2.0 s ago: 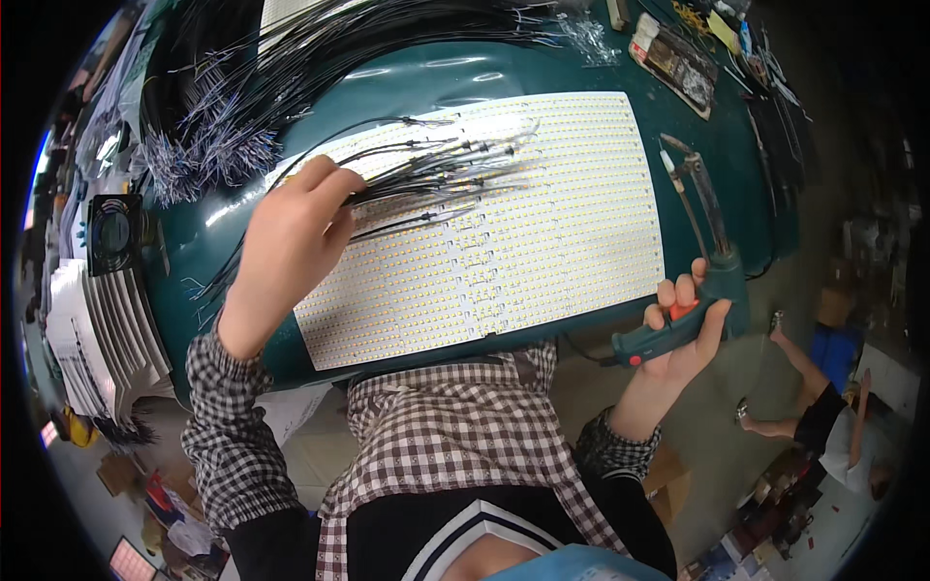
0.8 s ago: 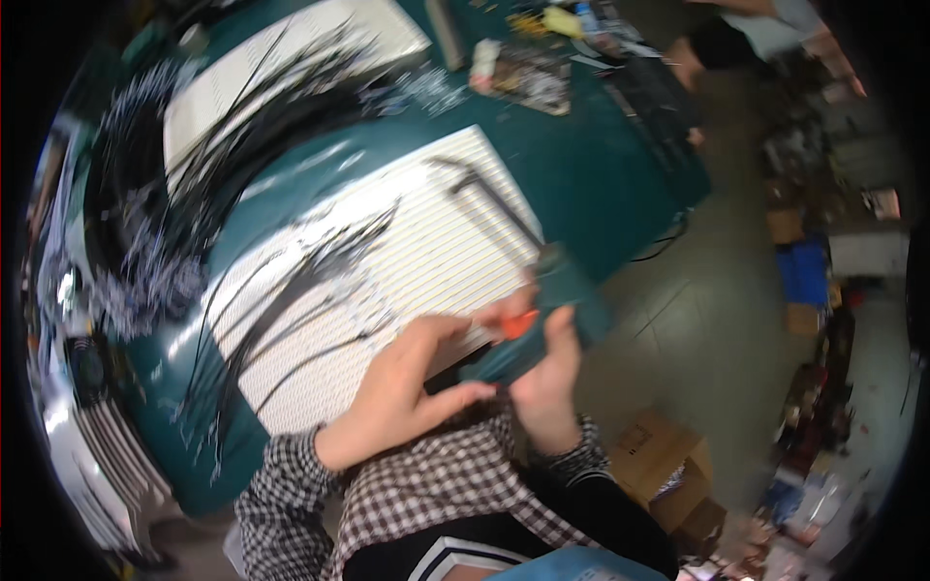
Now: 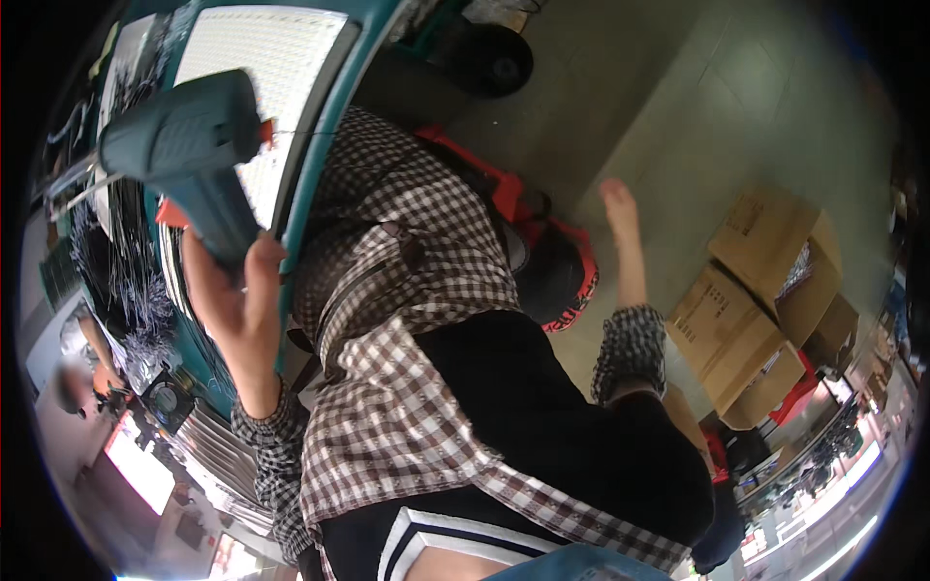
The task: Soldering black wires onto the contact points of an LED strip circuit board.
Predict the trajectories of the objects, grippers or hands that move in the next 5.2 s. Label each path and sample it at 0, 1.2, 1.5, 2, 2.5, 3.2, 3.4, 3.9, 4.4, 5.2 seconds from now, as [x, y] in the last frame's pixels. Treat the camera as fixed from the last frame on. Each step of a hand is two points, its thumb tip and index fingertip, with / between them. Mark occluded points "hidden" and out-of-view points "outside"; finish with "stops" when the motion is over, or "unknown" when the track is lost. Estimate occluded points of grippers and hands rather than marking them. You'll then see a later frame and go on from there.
green soldering gun: [167, 145] [207, 152] [159, 98] hidden hidden [120, 100] [132, 91] [158, 82] [163, 93] [190, 142]
black wire: [184, 380] [184, 380] [184, 380] [184, 380] [184, 380] [180, 370] [173, 370] [176, 365] stops
left hand: [255, 241]/[227, 212] [305, 289]/[261, 264] [275, 315]/[238, 262] [155, 345]/[137, 334] [159, 277]/[144, 274] [170, 274]/[164, 274] [163, 278]/[157, 276] [168, 274]/[165, 269] [168, 262]/[163, 264] [173, 265]/[168, 267]
right hand: [600, 186]/[603, 178] [573, 186]/[569, 178] [328, 294]/[301, 153] unknown

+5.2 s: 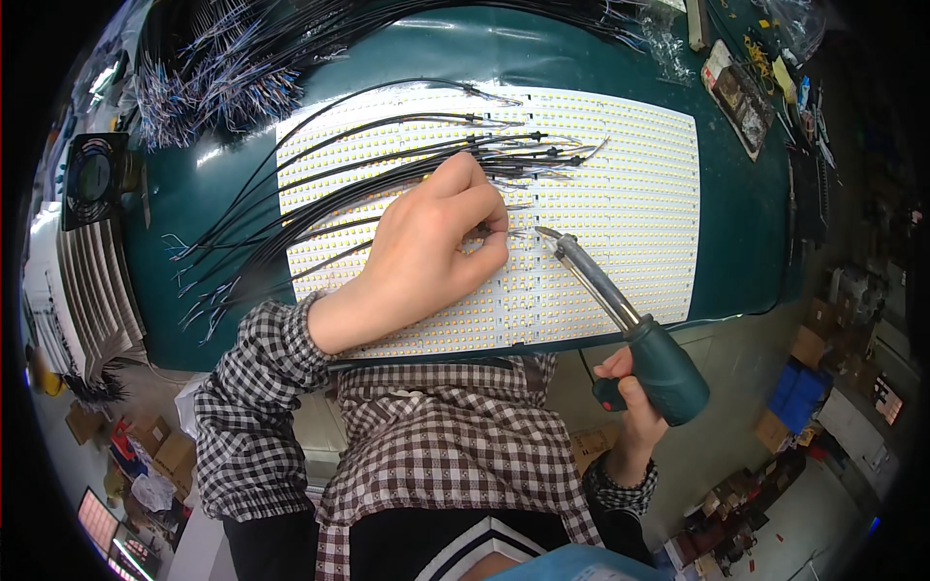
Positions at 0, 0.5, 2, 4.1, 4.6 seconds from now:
green soldering gun: [648, 341] [640, 339] [660, 337] [644, 339] [684, 329]
right hand: [621, 382]/[618, 361] [600, 378]/[631, 333] [625, 375]/[636, 336] [606, 379]/[622, 345] [662, 370]/[648, 338]

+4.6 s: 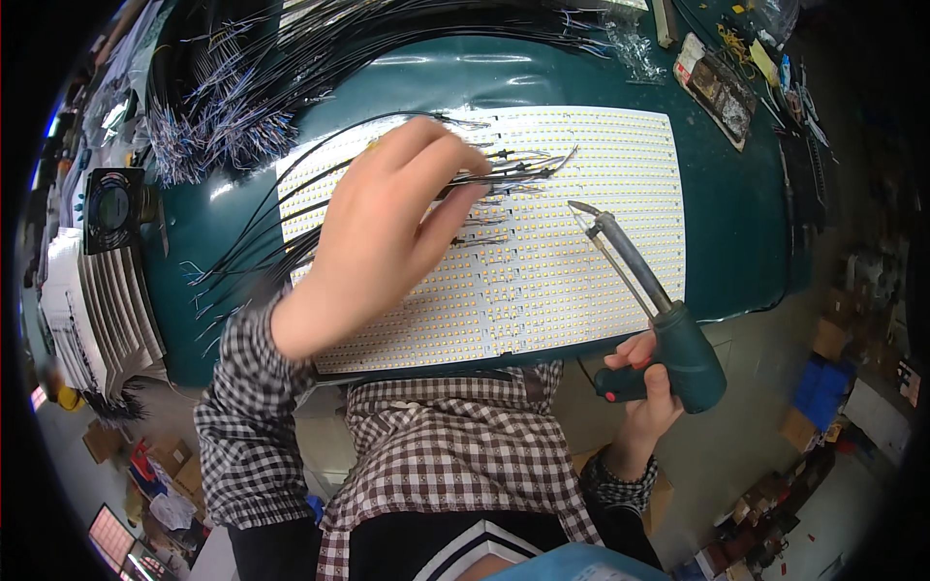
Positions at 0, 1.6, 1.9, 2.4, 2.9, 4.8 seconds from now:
green soldering gun: [674, 327] [628, 354] [625, 352] [623, 353] [629, 352] [621, 352]
left hand: [480, 195]/[473, 171] [475, 267]/[472, 259] [476, 267]/[473, 260] [476, 267]/[471, 261] [476, 267]/[471, 262] [487, 262]/[483, 254]
right hand: [652, 370]/[640, 340] [602, 396]/[599, 377] stops

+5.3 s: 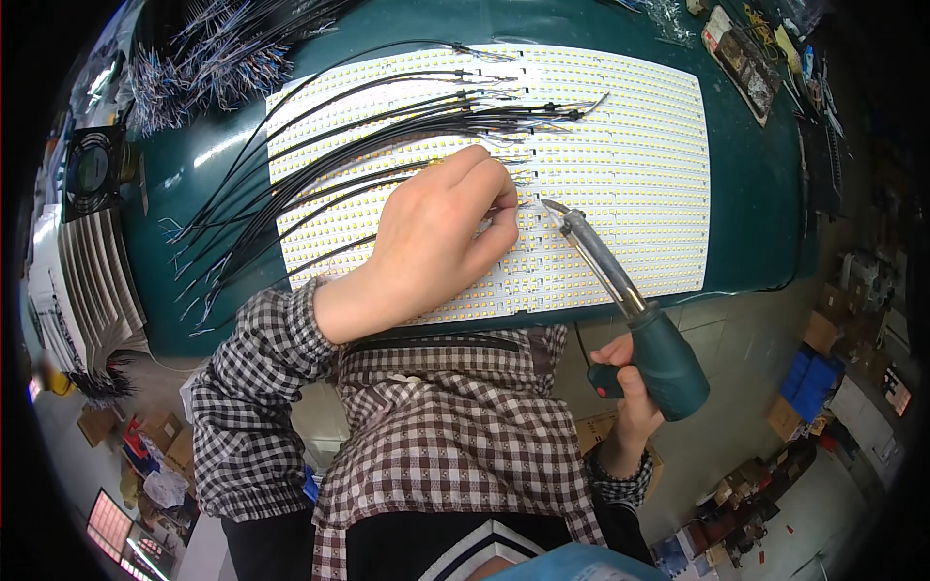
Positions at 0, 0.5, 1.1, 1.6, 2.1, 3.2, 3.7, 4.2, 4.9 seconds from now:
green soldering gun: [651, 325] [675, 320] [700, 316] [690, 319] [677, 331] [648, 341] [636, 339] [642, 342] [650, 339]
black wire: hidden hidden [303, 138] [317, 223] [336, 233] [350, 218] stops
left hand: [501, 215]/[498, 205] [502, 218]/[502, 196] [484, 87]/[476, 77] [488, 205]/[478, 193] [487, 232]/[482, 221] [495, 234]/[491, 224] [495, 234]/[491, 225] [495, 235]/[490, 223] [496, 247]/[498, 231]
right hand: [619, 370]/[617, 352] [650, 358]/[646, 319] [684, 356]/[671, 315] [668, 356]/[667, 302] [653, 377]/[645, 329] [620, 381]/[615, 355] [607, 377]/[607, 357] [609, 378]/[610, 360] [616, 380]/[626, 332]

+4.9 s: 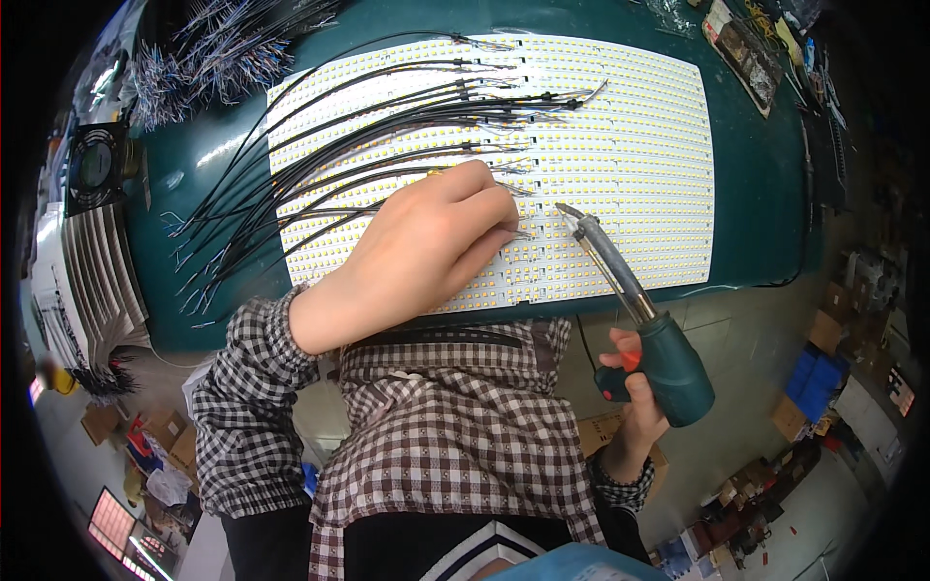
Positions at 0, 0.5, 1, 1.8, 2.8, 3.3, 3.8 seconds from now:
green soldering gun: [660, 337] [656, 338] [648, 340] [653, 340] [694, 324] [699, 331] [681, 347]
black wire: hidden hidden hidden hidden [338, 140] [320, 266] [347, 245]
left hand: [499, 240]/[501, 223] [504, 226]/[498, 218] [505, 224]/[499, 216] [506, 224]/[499, 217] [551, 93]/[538, 78] [505, 227]/[509, 214] [498, 243]/[493, 237]
right hand: [625, 380]/[635, 330] [615, 382]/[638, 331] [619, 378]/[616, 358] [621, 377]/[618, 357] [667, 368]/[660, 330] [678, 377]/[674, 313] [654, 389]/[652, 342]

